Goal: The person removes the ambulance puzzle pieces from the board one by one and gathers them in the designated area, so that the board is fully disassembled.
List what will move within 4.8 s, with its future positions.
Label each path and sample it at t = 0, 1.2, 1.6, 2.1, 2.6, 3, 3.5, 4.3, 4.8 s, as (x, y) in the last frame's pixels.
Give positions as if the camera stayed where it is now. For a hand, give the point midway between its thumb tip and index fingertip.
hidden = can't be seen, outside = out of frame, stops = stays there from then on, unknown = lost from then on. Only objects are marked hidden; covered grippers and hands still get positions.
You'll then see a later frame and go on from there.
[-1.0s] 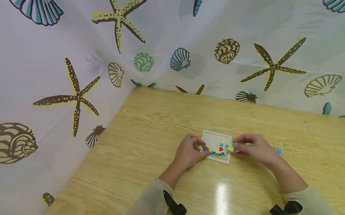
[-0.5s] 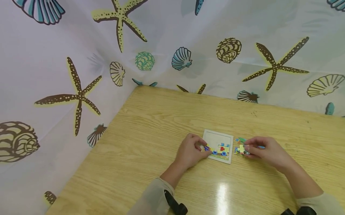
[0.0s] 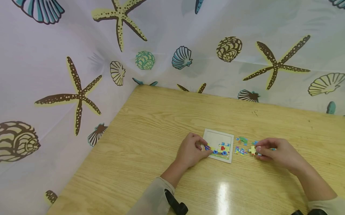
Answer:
puzzle piece with red cross: (225, 147) (225, 147) (225, 147) (225, 147) (224, 146) (224, 146) (225, 146) (237, 150) (250, 151)
right hand: (239, 144) (236, 144) (223, 142) (212, 143) (212, 144) (214, 142) (215, 141) (225, 144) (236, 145)

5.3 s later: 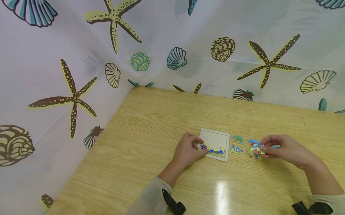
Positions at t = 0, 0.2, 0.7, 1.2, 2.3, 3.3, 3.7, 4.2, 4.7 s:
puzzle piece with red cross: (258, 150) (263, 151) (270, 155) (273, 157) stops
right hand: (243, 143) (246, 144) (254, 148) (257, 152) (235, 143) (204, 140) (197, 141) (192, 142) (192, 142)

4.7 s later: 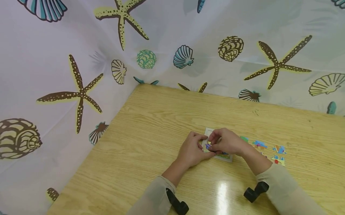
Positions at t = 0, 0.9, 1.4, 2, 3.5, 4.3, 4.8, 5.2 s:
puzzle piece with purple-blue patch and green corner: (208, 146) (212, 145) (219, 146) (228, 150) (241, 163) stops
right hand: (197, 142) (201, 138) (207, 139) (214, 142) (226, 157) (214, 146) (208, 146) (205, 148)

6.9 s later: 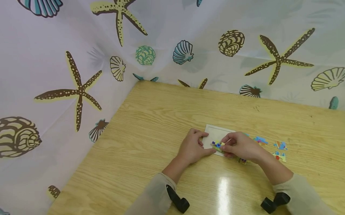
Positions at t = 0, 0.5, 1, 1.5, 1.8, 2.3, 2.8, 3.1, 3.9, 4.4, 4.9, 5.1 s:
puzzle piece with blue wheel and dark blue tab: (218, 146) (226, 148) (235, 150) (245, 155) (252, 159) (258, 162) stops
right hand: (207, 142) (215, 142) (223, 145) (232, 149) (237, 152) (242, 155) (242, 156) (239, 153) (221, 147) (212, 145) stops

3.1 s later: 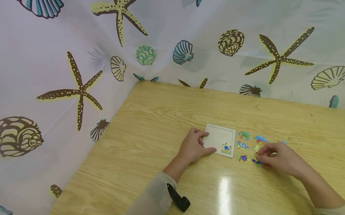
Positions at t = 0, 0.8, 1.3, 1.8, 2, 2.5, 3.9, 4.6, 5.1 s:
corner puzzle piece with blue wheel: (226, 148) (226, 148) (226, 148) (226, 148) (227, 148) (228, 150) (255, 163) (269, 163) (276, 165)
right hand: (239, 152) (221, 147) (212, 144) (212, 144) (213, 143) (216, 143) (237, 152) (249, 152) (255, 154)

